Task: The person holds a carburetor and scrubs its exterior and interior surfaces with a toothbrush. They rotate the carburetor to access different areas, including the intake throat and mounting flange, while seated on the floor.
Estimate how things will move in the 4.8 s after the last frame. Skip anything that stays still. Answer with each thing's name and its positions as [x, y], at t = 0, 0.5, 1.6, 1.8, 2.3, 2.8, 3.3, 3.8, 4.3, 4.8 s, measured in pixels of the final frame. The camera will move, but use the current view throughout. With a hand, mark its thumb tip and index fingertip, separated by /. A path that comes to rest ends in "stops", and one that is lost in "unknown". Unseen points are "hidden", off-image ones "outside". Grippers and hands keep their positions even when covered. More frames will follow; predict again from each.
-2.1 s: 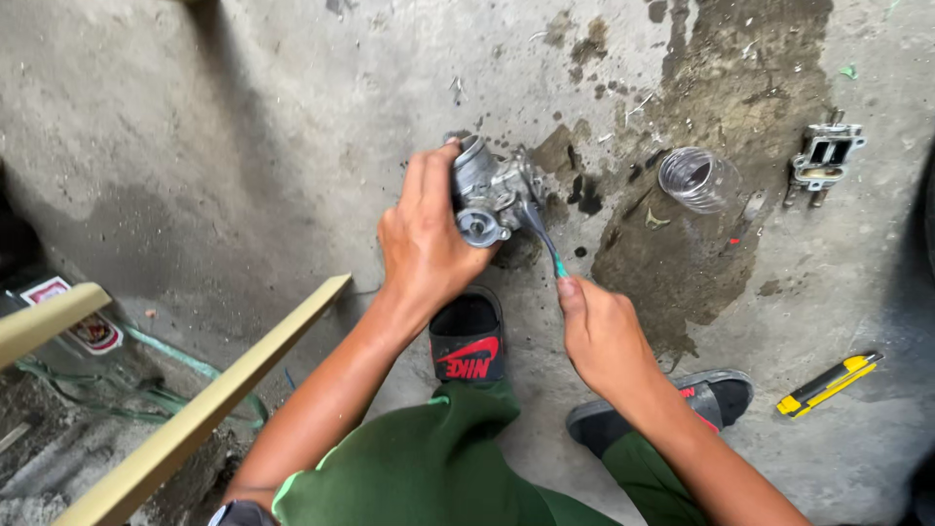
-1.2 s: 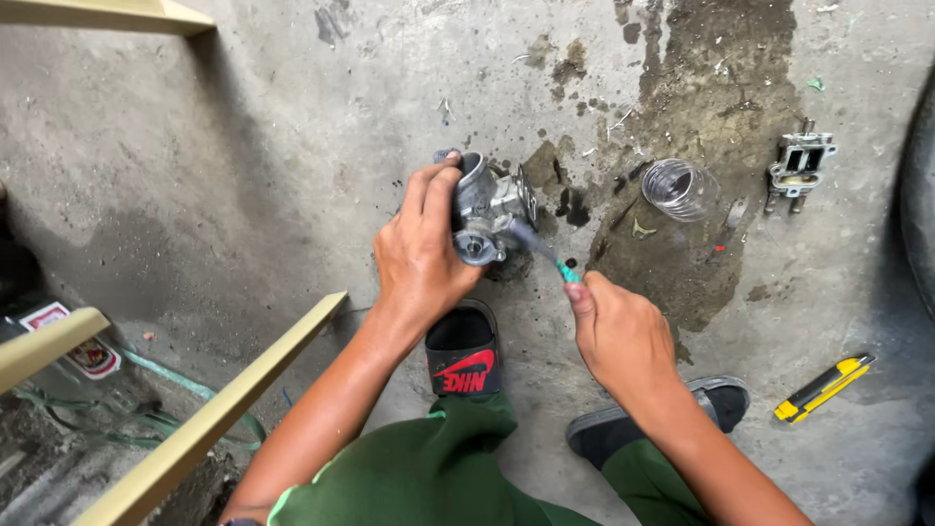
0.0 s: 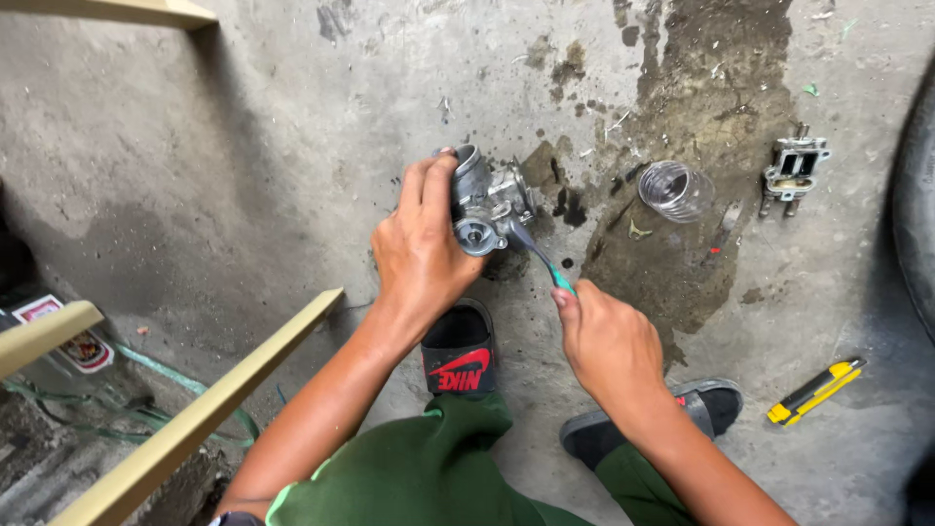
gray metal carburetor: [488, 203] [485, 201] [483, 206] [482, 198] [502, 204] [507, 231] [509, 225] [508, 238] [526, 244] [527, 252]
teal and gray toothbrush: [558, 278] [551, 260] [543, 239] [549, 256] [632, 235] [729, 212] [696, 202] [720, 229] [655, 263] [676, 243]
left hand: [487, 217]/[455, 154] [487, 224]/[450, 154] [476, 226]/[452, 155] [474, 220]/[455, 152] [514, 246]/[458, 167] [445, 188]/[495, 163] [444, 185]/[507, 158] [431, 195]/[508, 159] [466, 197]/[520, 178] [462, 202]/[530, 195]
right hand: [548, 286]/[569, 304] [562, 278]/[568, 290] [550, 275]/[540, 309] [554, 271]/[544, 306] [594, 256]/[581, 245] [730, 250]/[739, 238] [713, 230]/[727, 221] [744, 262]/[756, 241] [688, 277]/[694, 261] [663, 262]/[690, 267]

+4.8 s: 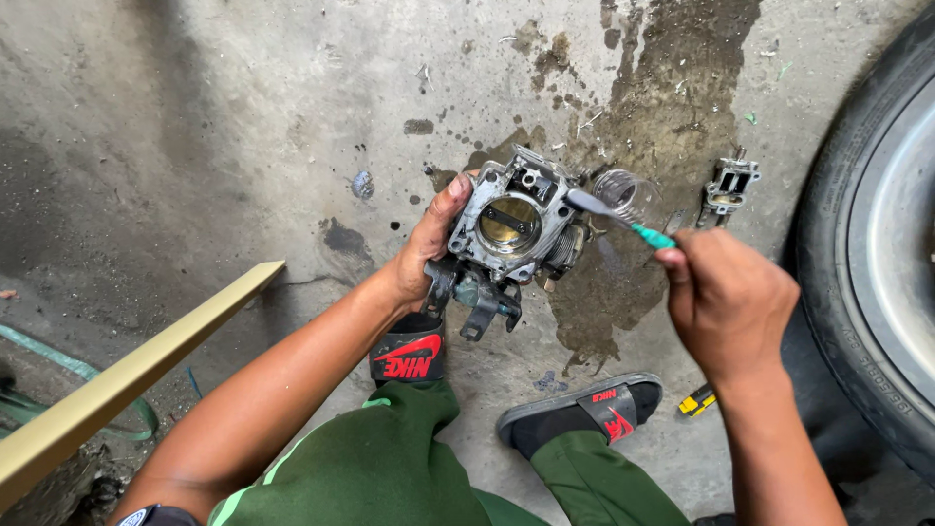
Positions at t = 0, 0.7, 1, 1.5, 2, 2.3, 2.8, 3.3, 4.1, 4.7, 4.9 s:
gray metal carburetor: [511, 232] [519, 247] [526, 248] [524, 247] [518, 223] [523, 222] [510, 211] [506, 215] [513, 226] [523, 240] [521, 236]
teal and gray toothbrush: [652, 237] [618, 257] [615, 245] [608, 241] [558, 286] [545, 262] [550, 270] [538, 274] [594, 266] [606, 233] [580, 247]
left hand: [453, 172]/[516, 176] [470, 168]/[509, 161] [475, 163]/[506, 160] [480, 163]/[537, 183] [459, 149]/[521, 159] [458, 154]/[522, 161] [446, 150]/[514, 172] [448, 154]/[491, 165] [456, 166]/[505, 169] [475, 181]/[512, 184] [474, 180]/[514, 184]
right hand: [638, 253]/[661, 261] [615, 265]/[643, 274] [612, 259]/[637, 265] [592, 261]/[618, 271] [576, 291]/[593, 293] [567, 281]/[579, 288] [569, 282]/[575, 276] [554, 283]/[565, 278] [614, 261]/[625, 262] [596, 255]/[604, 262] [591, 261]/[601, 260]

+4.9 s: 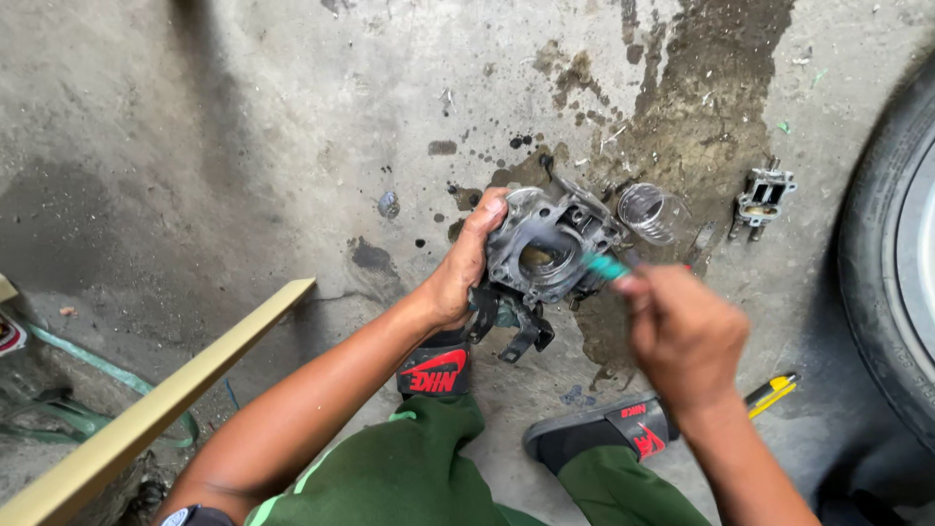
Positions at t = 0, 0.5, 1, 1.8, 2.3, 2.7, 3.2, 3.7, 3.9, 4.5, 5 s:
gray metal carburetor: [545, 257] [542, 261] [547, 258] [530, 250] [527, 241] [540, 273] [530, 279] [533, 297] [535, 286] [542, 258] [556, 276]
teal and gray toothbrush: [605, 267] [634, 254] [577, 274] [655, 267] [646, 268] [643, 272] [827, 249] [848, 255] [797, 243] [864, 364] [826, 352]
left hand: [497, 203]/[537, 205] [472, 190]/[528, 199] [476, 191]/[529, 200] [471, 189]/[518, 195] [465, 183]/[514, 181] [486, 211]/[531, 210] [476, 199]/[549, 224] [508, 191]/[557, 214] [486, 200]/[548, 219] [480, 219]/[525, 195] [496, 214]/[540, 219]
right hand: [617, 282]/[627, 281] [621, 272]/[631, 279] [614, 283]/[622, 284] [673, 279]/[681, 283] [668, 281]/[680, 284] [662, 279]/[660, 278] [797, 269]/[792, 268] [867, 271]/[792, 255] [790, 286]/[786, 241] [908, 397]/[885, 446] outside/[920, 376]

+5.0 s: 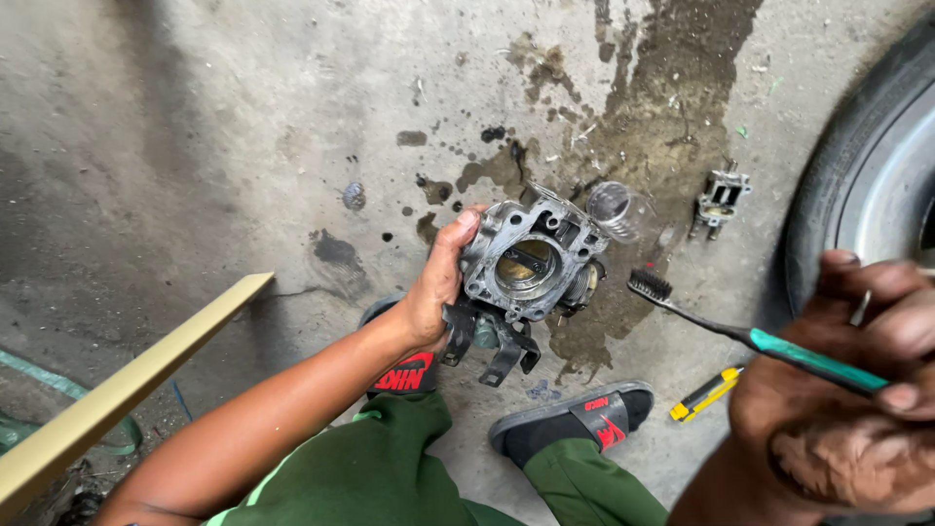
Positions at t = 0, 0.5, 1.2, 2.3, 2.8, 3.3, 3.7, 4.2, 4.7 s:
gray metal carburetor: [527, 273] [557, 283] [549, 269] [550, 263] [548, 263] [556, 268] [540, 279] [507, 290] [468, 269]
teal and gray toothbrush: [782, 349] [765, 361] [650, 304] [688, 307] [709, 310] [707, 329] [707, 329] [814, 290] [641, 241]
left hand: [468, 210]/[512, 215] [530, 245]/[521, 246] [570, 276]/[522, 245] [564, 265]/[517, 240] [557, 265]/[511, 244] [562, 262]/[522, 244] [543, 256]/[514, 246] [479, 211]/[524, 243] [427, 202]/[485, 232]
right hand: [933, 404]/[864, 371] [837, 378]/[742, 369] [650, 306]/[627, 280] [703, 270]/[672, 265] [684, 292]/[700, 279] [740, 333]/[721, 309] [712, 338]/[749, 322] [926, 335]/[880, 302] [633, 265]/[645, 247]

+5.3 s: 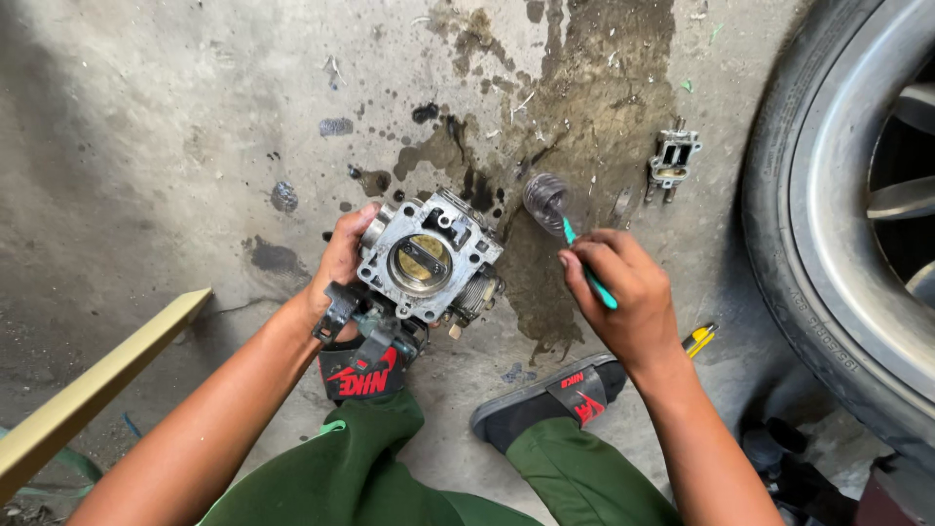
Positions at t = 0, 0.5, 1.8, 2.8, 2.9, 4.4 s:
gray metal carburetor: [421, 269] [428, 273] [409, 248] [392, 271] [391, 268] [357, 185]
teal and gray toothbrush: [576, 245] [599, 242] [538, 257] [528, 270] [527, 246] [791, 189]
left hand: [370, 200]/[437, 228] [368, 196]/[439, 214] [321, 241]/[421, 166] [313, 171]/[389, 170] [297, 166]/[368, 164] [337, 125]/[410, 106]
right hand: [572, 254]/[582, 246] [614, 247]/[616, 246] [630, 297]/[569, 305] [649, 249]/[597, 274] [653, 237]/[597, 265] [873, 248]/[775, 234]

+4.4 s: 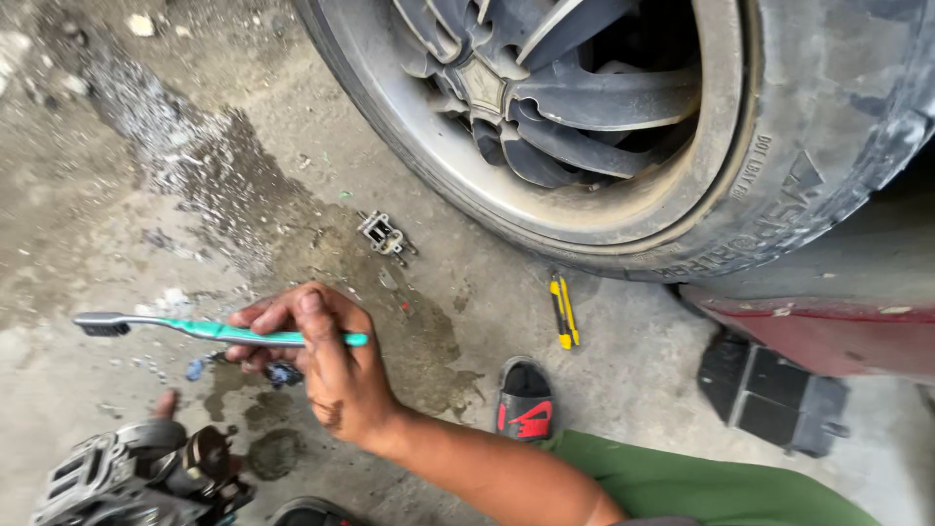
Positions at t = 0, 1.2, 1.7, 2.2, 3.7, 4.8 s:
gray metal carburetor: [131, 479] [111, 492] [190, 481] [247, 490] [257, 512] outside
teal and gray toothbrush: [219, 332] [339, 347] [390, 272] [395, 440] outside outside
left hand: [68, 471]/[141, 397] outside/[124, 400] [235, 505]/[49, 516] [211, 506]/[256, 504] [223, 513]/[215, 495] outside
right hand: [319, 296]/[283, 328] [327, 338]/[340, 325] [433, 227]/[419, 253] [497, 435]/[443, 412] outside outside

